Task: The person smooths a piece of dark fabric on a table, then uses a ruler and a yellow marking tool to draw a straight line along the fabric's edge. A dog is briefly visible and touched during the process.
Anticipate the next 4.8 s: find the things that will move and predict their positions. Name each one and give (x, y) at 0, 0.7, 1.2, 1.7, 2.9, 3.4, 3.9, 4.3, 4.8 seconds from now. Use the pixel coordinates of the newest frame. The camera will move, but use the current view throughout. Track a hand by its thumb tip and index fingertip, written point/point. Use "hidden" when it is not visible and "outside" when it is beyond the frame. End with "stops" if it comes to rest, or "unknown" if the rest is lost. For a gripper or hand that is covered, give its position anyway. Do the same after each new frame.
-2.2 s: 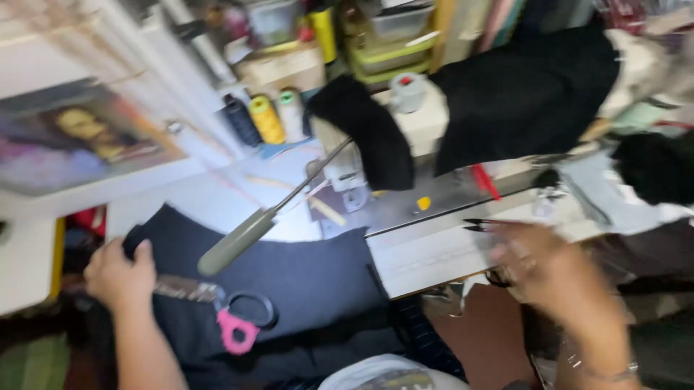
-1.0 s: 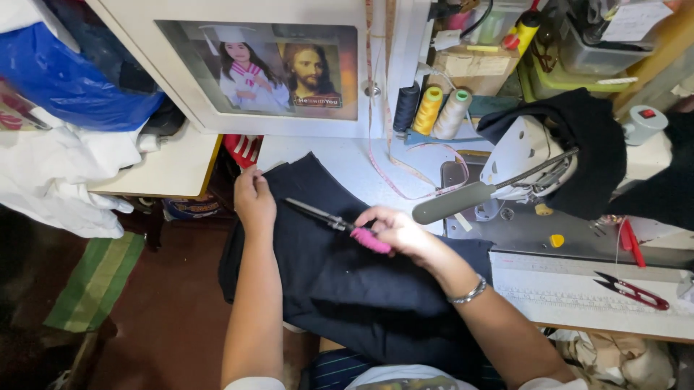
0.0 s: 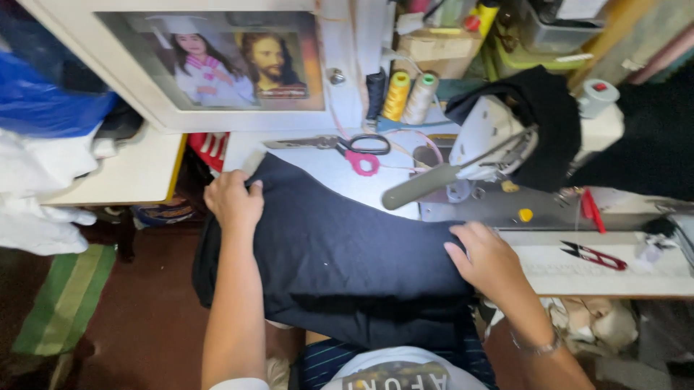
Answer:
dark fabric piece: (336, 265) (333, 282) (387, 255) (453, 277) (378, 265) (375, 272) (368, 274) stops
left hand: (259, 184)/(247, 179) (166, 271)/(151, 271) unknown
right hand: (449, 247)/(451, 231) (452, 289)/(450, 278) outside outside (433, 234)/(431, 221) (410, 243)/(411, 231) (410, 244)/(411, 233) (403, 244)/(405, 233) (453, 237)/(453, 246)

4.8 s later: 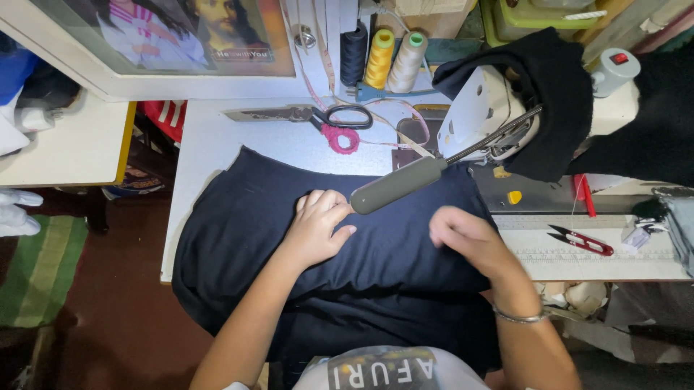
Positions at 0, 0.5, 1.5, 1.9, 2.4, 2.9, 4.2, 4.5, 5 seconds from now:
left hand: (352, 230)/(352, 215) (356, 230)/(355, 218) (353, 229)/(357, 231) (321, 237)/(338, 226) (244, 209)/(258, 207) (219, 207)/(230, 190) (258, 216)/(230, 190) (264, 227)/(233, 198) (255, 237)/(225, 207)
right hand: (436, 224)/(436, 233) (407, 230)/(405, 216) (401, 229)/(394, 228) (411, 238)/(393, 230) (410, 242)/(397, 230) (425, 248)/(421, 227) (470, 219)/(464, 205) (464, 230)/(456, 214) (452, 231)/(448, 213)

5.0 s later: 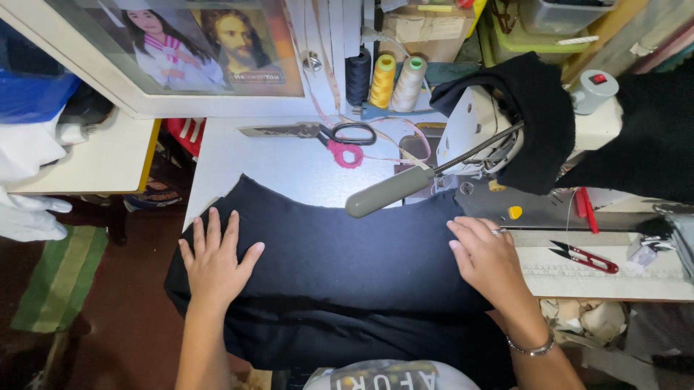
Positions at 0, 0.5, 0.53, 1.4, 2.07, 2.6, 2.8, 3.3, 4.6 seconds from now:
dark fabric piece: (342, 282) (342, 294) (342, 294) (325, 285) (327, 293) (327, 293) (327, 293) (313, 278) (308, 273)
pink and cream measuring tape: (387, 139) (387, 139) (387, 139) (387, 139) (393, 137) (369, 154) (356, 142) (330, 100) (334, 156)
clear plastic ruler: (586, 272) (554, 252) (518, 255) stops
left hand: (260, 245)/(234, 216) (253, 244)/(232, 209) (252, 244)/(232, 208) (252, 242)/(231, 208) (258, 245)/(233, 214) (259, 245)/(235, 214) (251, 227)/(234, 206) (241, 184)/(239, 180) (240, 189)/(237, 171)
right hand: (451, 244)/(447, 227) (413, 237)/(414, 230) (407, 227)/(409, 221) (377, 265)/(370, 258) (401, 160)/(400, 146) (383, 175)/(372, 174) (347, 176)/(333, 169) (330, 101)/(326, 101) (254, 174)/(254, 177)

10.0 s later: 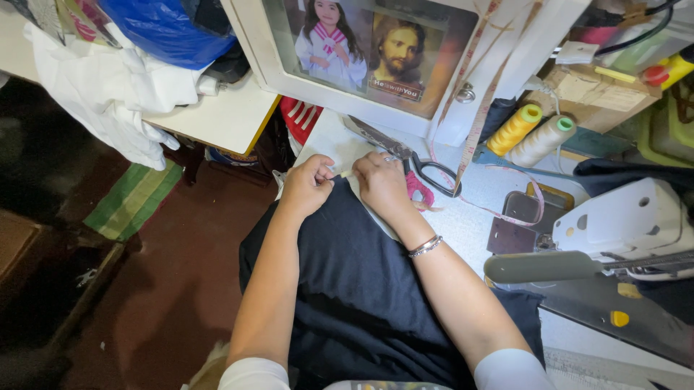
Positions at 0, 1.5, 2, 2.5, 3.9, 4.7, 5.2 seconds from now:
yellow tailor's chalk: (619, 319) hidden (568, 318) (361, 191) (353, 173) hidden hidden
pink and cream measuring tape: (453, 193) (523, 159) (523, 159) (523, 159) (460, 179) (429, 149) (434, 151)
right hand: (357, 172)/(357, 173) (597, 316)/(594, 295) (562, 321)/(550, 310) (363, 197)/(364, 189) (402, 179)/(396, 182) (348, 177)/(346, 180) (347, 177)/(347, 181)

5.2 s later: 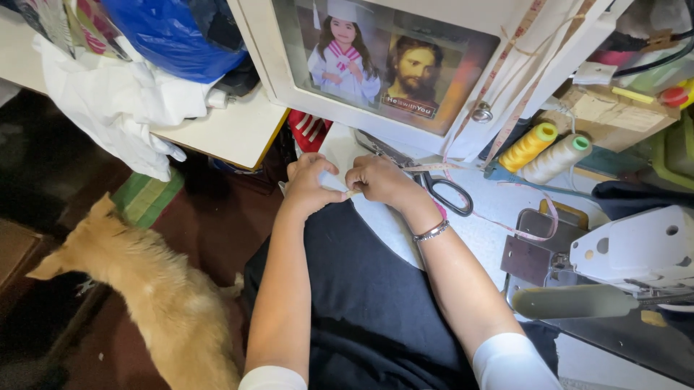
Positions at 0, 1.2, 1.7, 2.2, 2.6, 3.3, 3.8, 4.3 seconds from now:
yellow tailor's chalk: hidden (360, 179) (353, 175) (339, 196) (337, 199) (343, 196) (347, 195) hidden
pink and cream measuring tape: (445, 166) (437, 165) (434, 167) (426, 167) stops
left hand: (345, 197)/(336, 176) (338, 199)/(337, 173) (338, 197)/(338, 170) (340, 201)/(320, 153) (342, 200)/(318, 156) stops
right hand: (354, 189)/(355, 194) (360, 183)/(361, 177) (352, 178)/(347, 175) (335, 200)/(338, 194) (338, 204)/(337, 199) (338, 200)/(331, 204) (343, 200)/(341, 196) (339, 201)/(338, 205)

